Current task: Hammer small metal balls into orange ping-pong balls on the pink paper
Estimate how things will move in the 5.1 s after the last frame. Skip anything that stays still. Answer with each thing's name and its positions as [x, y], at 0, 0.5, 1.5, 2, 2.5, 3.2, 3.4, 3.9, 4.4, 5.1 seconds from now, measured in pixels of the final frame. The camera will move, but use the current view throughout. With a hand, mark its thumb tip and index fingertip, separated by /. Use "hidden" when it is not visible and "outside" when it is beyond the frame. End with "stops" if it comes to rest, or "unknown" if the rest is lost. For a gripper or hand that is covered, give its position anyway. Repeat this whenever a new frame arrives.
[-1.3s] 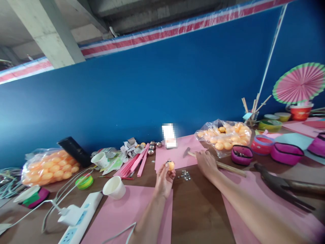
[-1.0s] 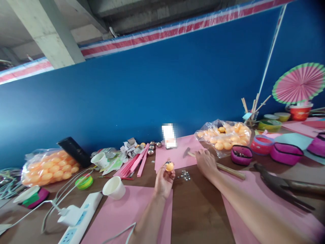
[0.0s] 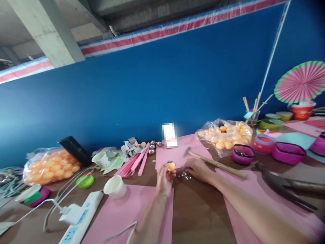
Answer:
small silver metal piece: hidden [184, 169] [180, 165] stops
left hand: [168, 164]/[170, 163] [170, 164]/[172, 163] [176, 165]/[173, 161] [177, 166]/[173, 161] [177, 166]/[174, 159] [178, 167]/[174, 158] stops
right hand: [186, 169]/[184, 171] [188, 167]/[185, 168] [182, 164]/[182, 168] [182, 164]/[181, 165] [182, 164]/[181, 166] [181, 165]/[181, 167] stops

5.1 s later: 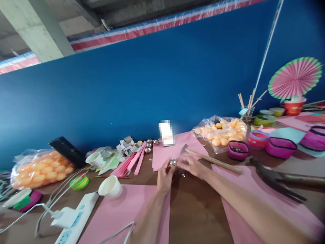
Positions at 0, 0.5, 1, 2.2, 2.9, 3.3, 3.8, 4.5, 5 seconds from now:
orange ball with metal studs: [173, 163] [174, 164] [169, 162] [162, 170] [167, 178] stops
left hand: [176, 166]/[172, 157] [177, 167]/[173, 157] [170, 163]/[167, 155] [165, 171]/[163, 165] [169, 181]/[166, 172] stops
right hand: [178, 164]/[177, 167] [177, 165]/[178, 164] [181, 158]/[179, 157] outside/[159, 220] [267, 218]/[252, 197] [279, 209]/[264, 185] [272, 201]/[260, 187] [201, 181]/[195, 173] [185, 179]/[177, 174]

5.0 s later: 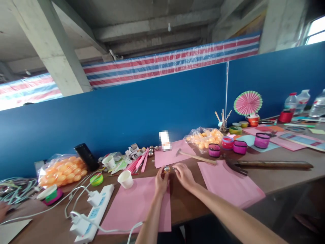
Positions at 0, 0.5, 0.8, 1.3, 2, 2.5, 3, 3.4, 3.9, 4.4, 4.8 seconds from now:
small wooden-handled hammer: [196, 157] [196, 157] [196, 157] [196, 157] [196, 157] [191, 171] [184, 176] [185, 175] [185, 176] [183, 177] [181, 179]
right hand: [179, 169]/[174, 166] [192, 159]/[191, 155] [186, 164]/[183, 159] [169, 173]/[165, 171] [195, 156]/[192, 155] [185, 165]/[183, 168] [188, 178]/[181, 170] [187, 177]/[181, 168] [188, 178]/[181, 170] [185, 177]/[180, 172] [182, 178]/[178, 174]

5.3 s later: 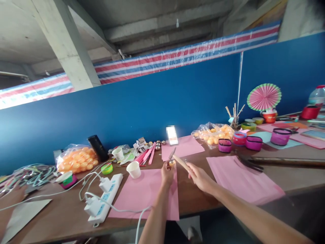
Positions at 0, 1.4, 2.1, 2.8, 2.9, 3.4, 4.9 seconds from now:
right hand: [190, 170]/[184, 165] [197, 174]/[189, 164] stops

